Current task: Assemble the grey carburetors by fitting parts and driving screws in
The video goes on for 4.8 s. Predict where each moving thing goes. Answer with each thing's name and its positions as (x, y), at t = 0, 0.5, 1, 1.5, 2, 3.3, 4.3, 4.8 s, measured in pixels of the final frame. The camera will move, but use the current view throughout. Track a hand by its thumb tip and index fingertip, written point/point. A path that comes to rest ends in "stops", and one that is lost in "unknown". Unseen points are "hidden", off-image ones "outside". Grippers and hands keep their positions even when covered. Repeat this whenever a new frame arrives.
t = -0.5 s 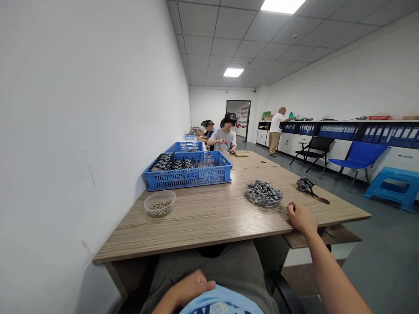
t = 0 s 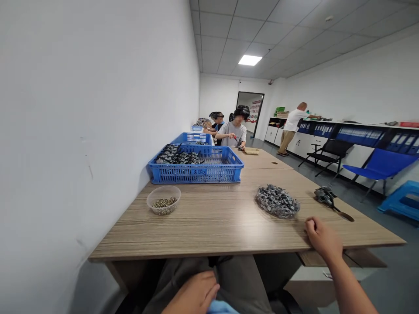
red-handled screwdriver: (295, 231) (255, 212) (222, 196) (220, 195) (221, 194) (234, 191) stops
grey carburetor: hidden hidden hidden hidden hidden (177, 161) (200, 199) (196, 200)
grey carburetor: hidden hidden hidden hidden hidden (187, 144) (205, 179) (203, 178)
left hand: (218, 281)/(213, 297) (179, 204)/(173, 220) (173, 157)/(166, 152) (174, 162)/(168, 152) unknown
right hand: (309, 221)/(306, 225) (236, 190)/(235, 193) (202, 201)/(199, 199) (201, 201)/(199, 199) (200, 201)/(200, 199) (215, 188)/(216, 185) stops

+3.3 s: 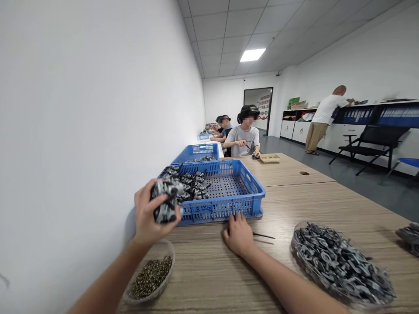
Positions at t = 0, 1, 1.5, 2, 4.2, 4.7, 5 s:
grey carburetor: (164, 209) (206, 247) (201, 245) (176, 234) (197, 236) stops
grey carburetor: (172, 190) (211, 228) (216, 228) stops
left hand: (176, 205)/(167, 195) (206, 251)/(209, 231) (200, 249)/(198, 235) (179, 237)/(169, 230) (186, 177)/(181, 167) (187, 177)/(181, 175) unknown
right hand: (227, 230)/(228, 223) (231, 227)/(231, 220) (231, 226)/(232, 220) (231, 225)/(232, 222) (235, 235)/(230, 223) stops

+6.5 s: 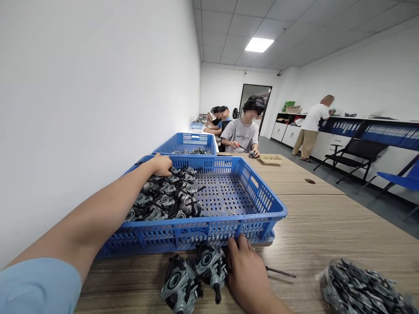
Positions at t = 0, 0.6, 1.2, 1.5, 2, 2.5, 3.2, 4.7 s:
red-handled screwdriver: (268, 269) (267, 269) (266, 267) (265, 266) (290, 297) outside outside outside
grey carburetor with black hose: hidden hidden (164, 175) (162, 169) (168, 182) (223, 241) (260, 278) outside
grey carburetor: hidden hidden hidden hidden hidden (239, 252) (288, 294) (252, 292)
grey carburetor: hidden hidden (180, 172) (178, 165) (187, 176) (257, 224) (293, 261) (284, 267)
left hand: (171, 176)/(167, 174) (170, 166)/(163, 166) (179, 153)/(174, 156) (174, 146)/(169, 149) (180, 155)/(171, 160) (235, 195)/(222, 208) (286, 245)/(274, 261) outside
right hand: (237, 267)/(228, 245) (237, 267)/(227, 243) (236, 268)/(226, 244) (233, 267)/(225, 245) (247, 273)/(239, 264) (301, 300)/(292, 297) (337, 293)/(333, 282) (314, 302)/(316, 287)

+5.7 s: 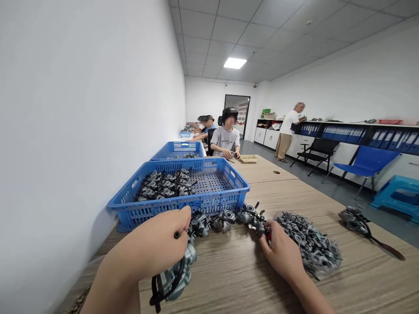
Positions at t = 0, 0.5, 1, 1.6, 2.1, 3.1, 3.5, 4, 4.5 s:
red-handled screwdriver: (268, 232) (268, 232) (268, 232) (267, 236) (267, 237) (311, 269) stops
grey carburetor with black hose: (174, 273) (176, 276) (175, 277) (176, 279) (177, 280) (176, 281) (189, 278) (212, 273) (209, 270)
left hand: (179, 236)/(177, 237) (179, 234)/(179, 233) (180, 237)/(181, 236) (183, 239)/(183, 238) (184, 238)/(184, 239) (186, 238)/(183, 241) (199, 239)/(202, 240) (216, 248)/(216, 234) (222, 244)/(220, 237)
right hand: (265, 233)/(266, 228) (265, 233)/(265, 228) (264, 233)/(265, 228) (262, 234)/(263, 221) (262, 235)/(263, 226) (276, 227)/(274, 228) (272, 227)/(272, 228) stops

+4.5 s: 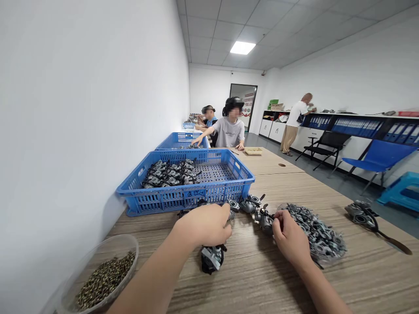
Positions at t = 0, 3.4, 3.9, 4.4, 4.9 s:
red-handled screwdriver: (313, 260) hidden (203, 158) (259, 248) (244, 273)
grey carburetor: (249, 205) (175, 165) hidden hidden hidden
right hand: (275, 219)/(275, 220) (175, 165)/(176, 163) (196, 161)/(188, 155) (250, 217)/(250, 218) (235, 239)/(230, 237)

